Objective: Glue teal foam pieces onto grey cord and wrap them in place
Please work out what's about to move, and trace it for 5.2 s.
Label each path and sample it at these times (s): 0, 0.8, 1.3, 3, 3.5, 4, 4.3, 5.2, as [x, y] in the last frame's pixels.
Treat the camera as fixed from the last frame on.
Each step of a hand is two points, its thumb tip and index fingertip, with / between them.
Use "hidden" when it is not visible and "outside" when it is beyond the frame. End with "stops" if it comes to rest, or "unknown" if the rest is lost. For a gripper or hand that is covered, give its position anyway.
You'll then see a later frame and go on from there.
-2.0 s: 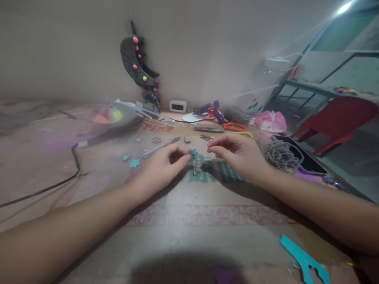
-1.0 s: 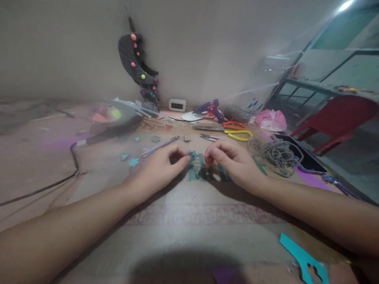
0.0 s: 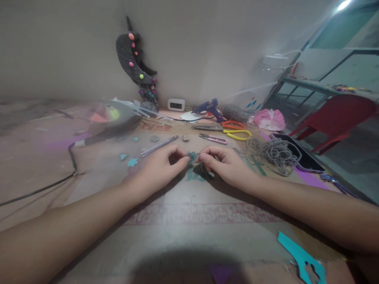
blue hot glue gun: [209, 107] [209, 107] hidden [227, 158] stops
right hand: [198, 156]/[199, 164] [232, 117]/[235, 126] unknown

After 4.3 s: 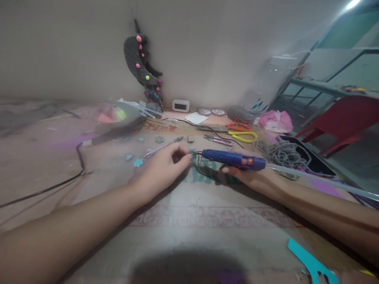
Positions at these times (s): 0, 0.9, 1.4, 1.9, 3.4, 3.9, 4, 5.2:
blue hot glue gun: [235, 160] [234, 161] [261, 143] [217, 105] [214, 109] stops
right hand: [219, 166]/[227, 167] [220, 168]/[226, 169] [238, 150]/[233, 153] [213, 111]/[215, 112] [200, 153]/[200, 154] [198, 157]/[200, 155] [197, 157]/[200, 155] [214, 140]/[213, 138]

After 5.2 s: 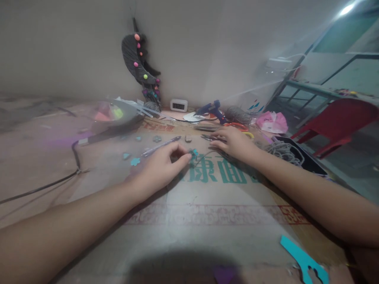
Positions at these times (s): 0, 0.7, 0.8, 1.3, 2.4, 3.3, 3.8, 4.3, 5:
pink thread snips: [213, 139] [210, 149] [210, 150] [208, 151] [207, 151] [210, 148] [225, 124] [204, 142] [204, 142]
left hand: [190, 155]/[187, 160] [190, 155]/[188, 160] [191, 155]/[188, 160] [191, 156]/[188, 160] [191, 155]/[188, 160] [190, 154]/[187, 160] [189, 153]/[186, 158] [191, 154]/[188, 159] [193, 151]/[194, 155]
right hand: [212, 140]/[210, 137] [212, 147]/[208, 150] [210, 149]/[207, 153] [208, 151]/[207, 153] [208, 151]/[204, 151] [211, 149]/[204, 148] [223, 130]/[213, 120] [204, 147]/[201, 152] [201, 155]/[201, 160]

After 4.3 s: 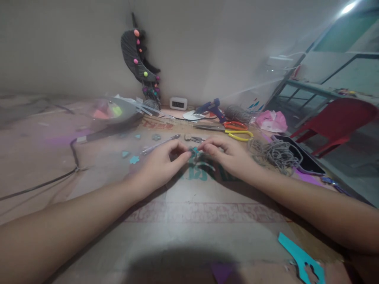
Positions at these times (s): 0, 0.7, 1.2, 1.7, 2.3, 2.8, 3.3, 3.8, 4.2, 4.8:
pink thread snips: [199, 140] [199, 140] [199, 140] [199, 140] [199, 140] [209, 139] [210, 134] [202, 152] stops
left hand: [191, 153]/[188, 158] [193, 149]/[194, 153] [188, 154]/[191, 152] [193, 154]/[194, 157] [191, 155]/[186, 161] [190, 159]/[188, 165] [188, 158]/[186, 161] [186, 160]/[185, 165] stops
right hand: [203, 146]/[200, 151] [201, 154]/[200, 159] [199, 151]/[202, 157] [198, 154]/[199, 160] [229, 118]/[226, 116] [210, 141]/[203, 136] [216, 138]/[202, 127] [209, 152]/[196, 143] [206, 154]/[194, 146] [205, 155]/[197, 149]

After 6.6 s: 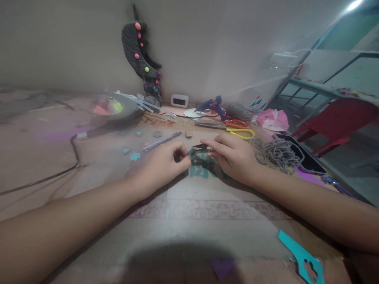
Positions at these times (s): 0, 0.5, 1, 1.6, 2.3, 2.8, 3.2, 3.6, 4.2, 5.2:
pink thread snips: [205, 149] [203, 153] [203, 155] [204, 154] [203, 155] [203, 155] [205, 151] [204, 153] [207, 132] [207, 132]
left hand: [187, 159]/[186, 162] [186, 162]/[183, 165] [186, 163]/[184, 166] [185, 162]/[183, 165] [185, 162]/[182, 166] [185, 162]/[182, 166] [186, 161]/[183, 165] [186, 161]/[184, 164] [192, 150]/[188, 156] [193, 152]/[189, 157]
right hand: [210, 150]/[200, 143] [211, 154]/[200, 148] [210, 156]/[201, 150] [211, 156]/[201, 150] [210, 156]/[201, 150] [211, 156]/[201, 151] [211, 153]/[201, 146] [211, 153]/[200, 147] [203, 147]/[197, 148] [214, 132]/[216, 143]

